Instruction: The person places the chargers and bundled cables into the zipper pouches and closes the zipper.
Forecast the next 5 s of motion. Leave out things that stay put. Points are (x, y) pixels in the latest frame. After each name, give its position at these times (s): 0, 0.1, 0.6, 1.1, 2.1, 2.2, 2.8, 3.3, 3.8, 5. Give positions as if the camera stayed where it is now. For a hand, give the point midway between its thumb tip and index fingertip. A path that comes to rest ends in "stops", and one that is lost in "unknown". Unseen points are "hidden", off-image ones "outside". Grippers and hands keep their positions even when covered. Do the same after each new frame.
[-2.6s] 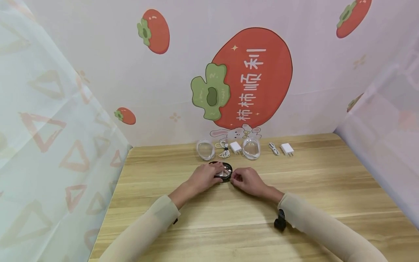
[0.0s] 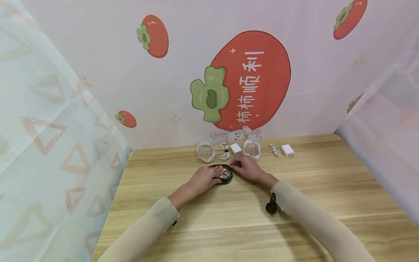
black zipper pouch with clear lid: (221, 174) (220, 174) (213, 176) (200, 177) (180, 167) (179, 166) (174, 161) stops
left hand: (223, 176) (222, 176) (215, 179) (202, 179) (182, 169) unknown
right hand: (231, 168) (232, 168) (234, 166) (232, 160) (228, 152) (227, 152) (226, 151) (224, 151) (222, 152) (220, 154)

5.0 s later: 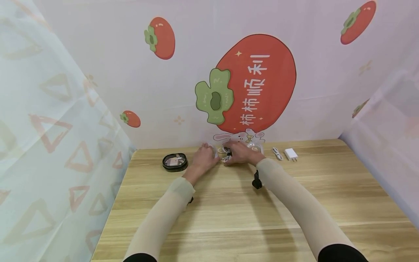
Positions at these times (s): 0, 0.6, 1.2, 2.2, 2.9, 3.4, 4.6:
left hand: (216, 156) (216, 156) (215, 154) (214, 149) stops
right hand: (223, 156) (224, 156) (224, 156) (224, 162) (223, 160) (223, 155) (215, 152)

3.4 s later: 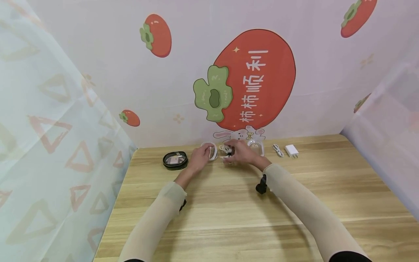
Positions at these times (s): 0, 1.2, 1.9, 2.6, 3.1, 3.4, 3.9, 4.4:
bundled white cable with black tie: (228, 152) (221, 149) (220, 150) stops
right hand: (223, 153) (215, 150) (215, 152) (213, 152) (220, 153) stops

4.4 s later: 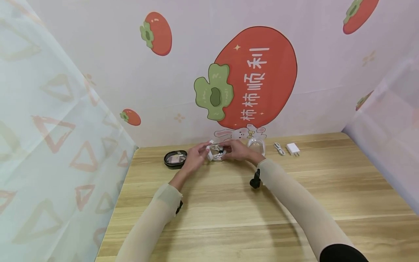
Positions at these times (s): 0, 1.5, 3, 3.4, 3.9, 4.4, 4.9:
right hand: (220, 152) (217, 154) (216, 154) (216, 152) (218, 151) (223, 149) (231, 147)

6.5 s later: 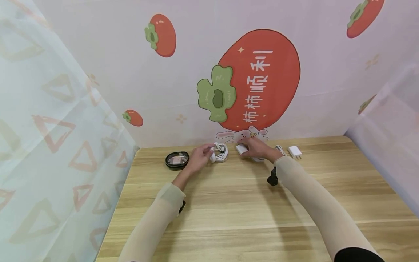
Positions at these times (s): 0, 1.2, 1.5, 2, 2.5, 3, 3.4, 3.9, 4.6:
white wall charger: (242, 149) (242, 149) (240, 148) (237, 147) (232, 148) (227, 150) (224, 151) (222, 151) (221, 152)
right hand: (239, 151) (239, 150) (237, 150) (234, 149) (229, 151) (224, 152) (221, 153) (218, 154) (225, 151)

